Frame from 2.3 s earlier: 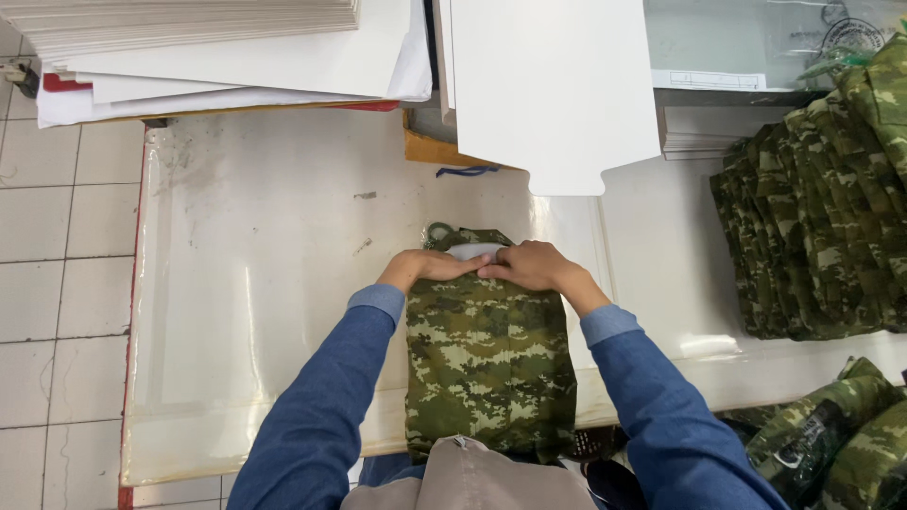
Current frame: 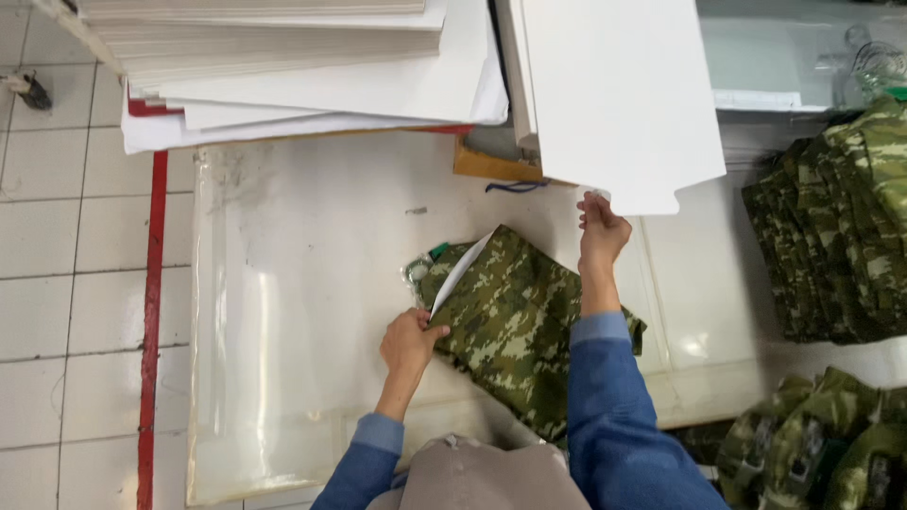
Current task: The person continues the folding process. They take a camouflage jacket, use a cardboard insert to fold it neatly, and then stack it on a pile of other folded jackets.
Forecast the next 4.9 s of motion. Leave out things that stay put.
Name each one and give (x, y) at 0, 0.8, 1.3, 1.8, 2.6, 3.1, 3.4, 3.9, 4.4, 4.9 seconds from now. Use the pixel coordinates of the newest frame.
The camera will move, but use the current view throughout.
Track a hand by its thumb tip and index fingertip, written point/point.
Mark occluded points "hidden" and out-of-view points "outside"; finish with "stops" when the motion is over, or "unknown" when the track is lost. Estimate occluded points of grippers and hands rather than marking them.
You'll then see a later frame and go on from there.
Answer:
folded camouflage jacket with cardboard insert: (522, 326) (520, 347) (521, 344) (501, 360) (479, 359) (491, 351) (495, 361) (502, 373) (497, 369) (473, 335)
left hand: (447, 339)/(429, 329) (425, 359)/(422, 352) (422, 358)/(423, 353) (399, 360)/(392, 349) (437, 296)/(418, 281) (427, 289)/(415, 283) (421, 295)/(410, 291) (428, 305)/(430, 303) (392, 270)/(419, 261) (414, 391)/(397, 391)
right hand: (588, 212)/(590, 209) (436, 349)/(434, 344) (428, 346)/(429, 344) (458, 356)/(453, 346) (460, 304)/(459, 290) (434, 275)/(429, 270) (428, 285)/(428, 287) (586, 415)/(584, 403) (530, 456)/(529, 435) (538, 382)/(557, 357)

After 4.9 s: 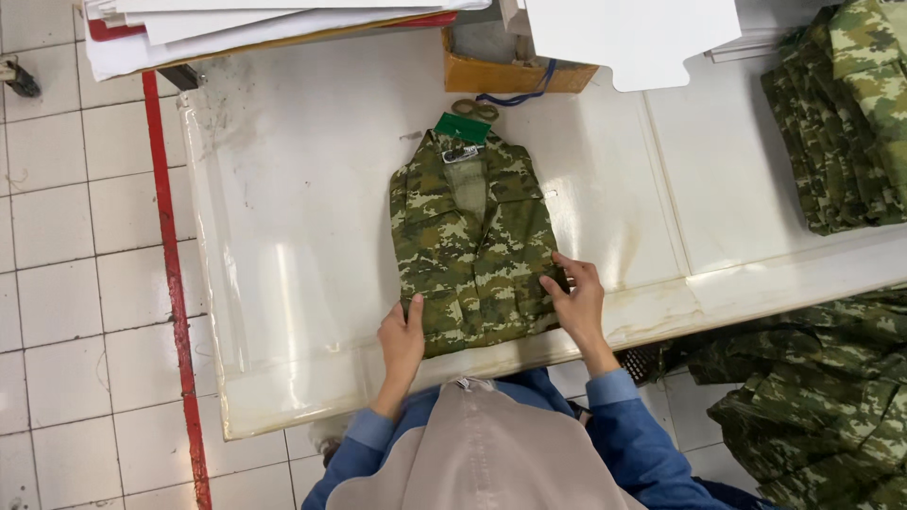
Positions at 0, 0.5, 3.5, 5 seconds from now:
folded camouflage jacket with cardboard insert: (473, 244) (484, 250) (670, 205) (891, 114)
left hand: (420, 305)/(406, 312) (408, 278)/(384, 273) (653, 202)/(639, 214) unknown
right hand: (545, 284)/(563, 259) (571, 320)/(585, 326) outside outside

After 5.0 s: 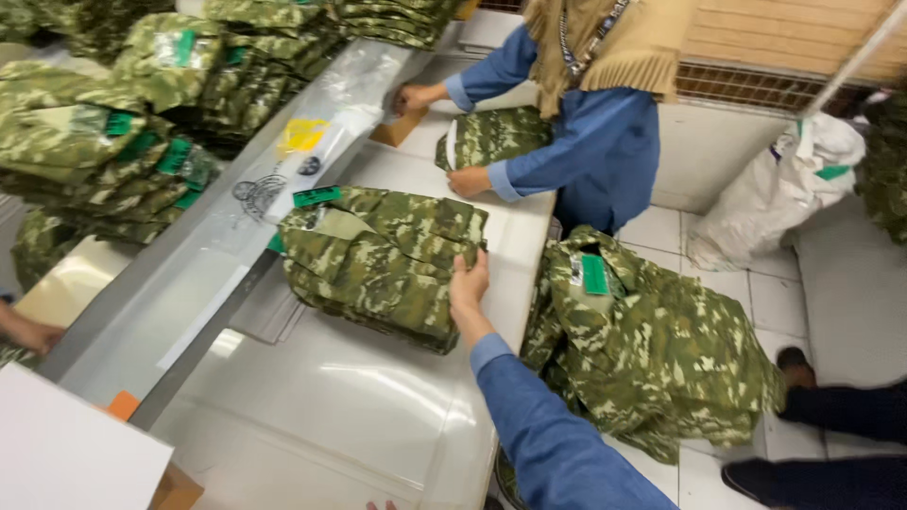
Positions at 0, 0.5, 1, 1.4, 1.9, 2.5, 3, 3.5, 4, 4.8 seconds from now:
camouflage jacket with green tag: (659, 347) (667, 334) (717, 321) (610, 476) outside outside outside outside outside outside
right hand: (462, 262)/(481, 256) (586, 363)/(604, 347) (848, 331)/(859, 344) outside/(456, 478) outside outside outside outside outside outside

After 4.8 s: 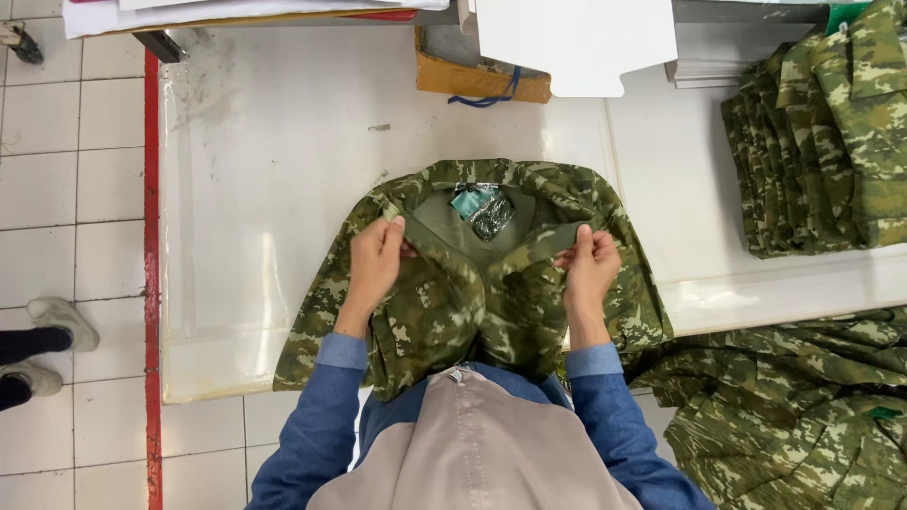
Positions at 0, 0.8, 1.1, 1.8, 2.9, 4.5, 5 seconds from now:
camouflage jacket with green tag: (479, 283) (530, 260) (515, 252) (505, 246) (485, 257) (486, 273) (450, 254)
left hand: (401, 232)/(411, 260) (415, 198)/(401, 206) (486, 261)/(481, 265) (472, 264)/(465, 277) (413, 303)/(417, 302) (460, 297)/(470, 279) (467, 311)/(472, 300)
right hand: (588, 237)/(581, 247) (661, 259)/(643, 252) (507, 275)/(510, 280) (499, 241)/(491, 257) (581, 321)/(598, 315) (485, 280)/(504, 304) unknown

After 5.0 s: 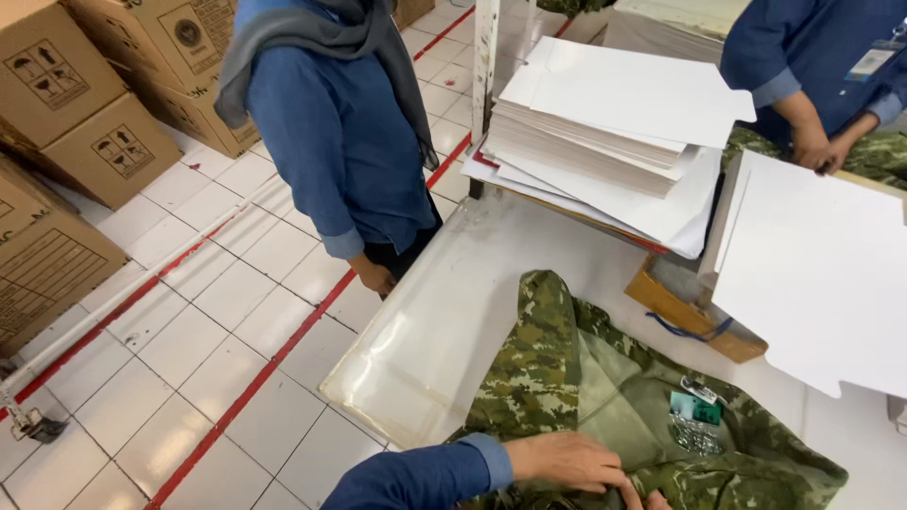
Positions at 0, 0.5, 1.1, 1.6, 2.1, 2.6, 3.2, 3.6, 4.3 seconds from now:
camouflage jacket with green tag: (624, 439) (635, 467) (648, 469) (641, 462) (655, 461) (655, 463) (661, 465) stops
left hand: (613, 500)/(624, 493) outside outside (581, 431)/(544, 448) (590, 444)/(574, 449) (601, 463)/(589, 456) (599, 480)/(594, 469) (614, 480)/(595, 465) (605, 474)/(594, 475)

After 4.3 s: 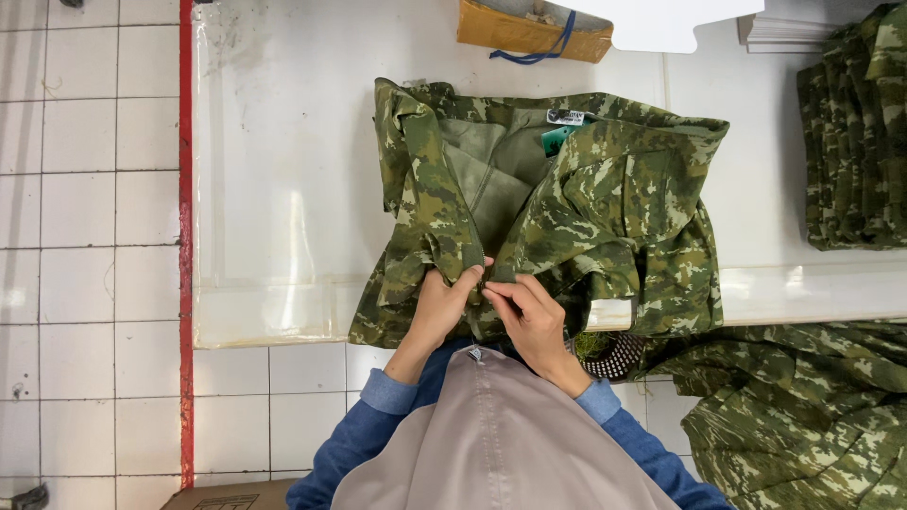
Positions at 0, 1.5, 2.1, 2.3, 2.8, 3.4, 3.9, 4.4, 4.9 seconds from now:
camouflage jacket with green tag: (531, 224) (536, 228) (528, 242) (524, 249) (573, 250) (555, 260) (538, 247) (531, 265) (542, 261)
left hand: (480, 268)/(476, 268) (478, 285)/(462, 307) (484, 346)/(437, 357) (447, 365)/(426, 364) (394, 336)/(375, 350) (392, 315)/(369, 303) (387, 301)/(362, 299) (374, 308)/(339, 296) (385, 310)/(378, 303)
right hand: (491, 294)/(490, 290) (501, 286)/(501, 283) (607, 154)/(615, 156) (626, 147)/(633, 148) (731, 144)/(736, 146) (649, 197)/(638, 185) (599, 173)/(605, 163) (428, 319)/(405, 308) (404, 310)/(405, 290)

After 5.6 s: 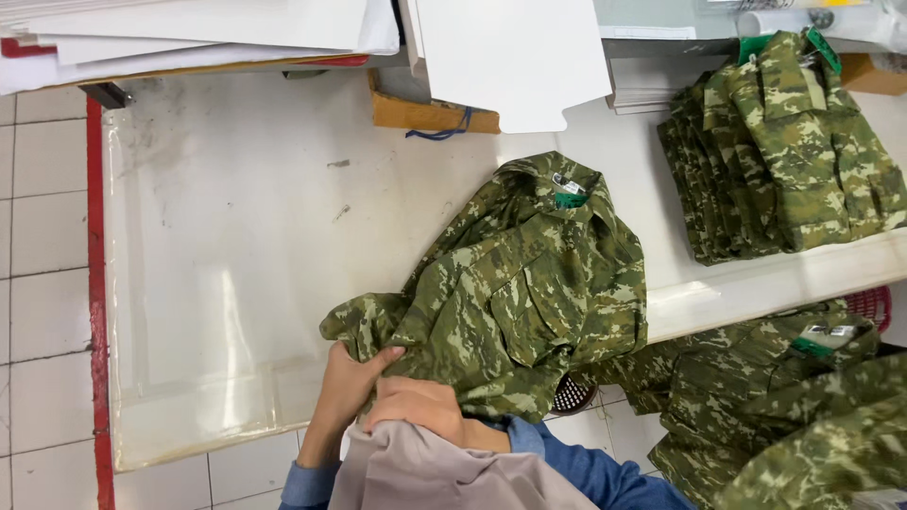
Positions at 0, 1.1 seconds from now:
left hand: (400, 351)/(386, 353) (371, 311)/(359, 335)
right hand: (381, 421)/(374, 424) (633, 417)/(578, 382)

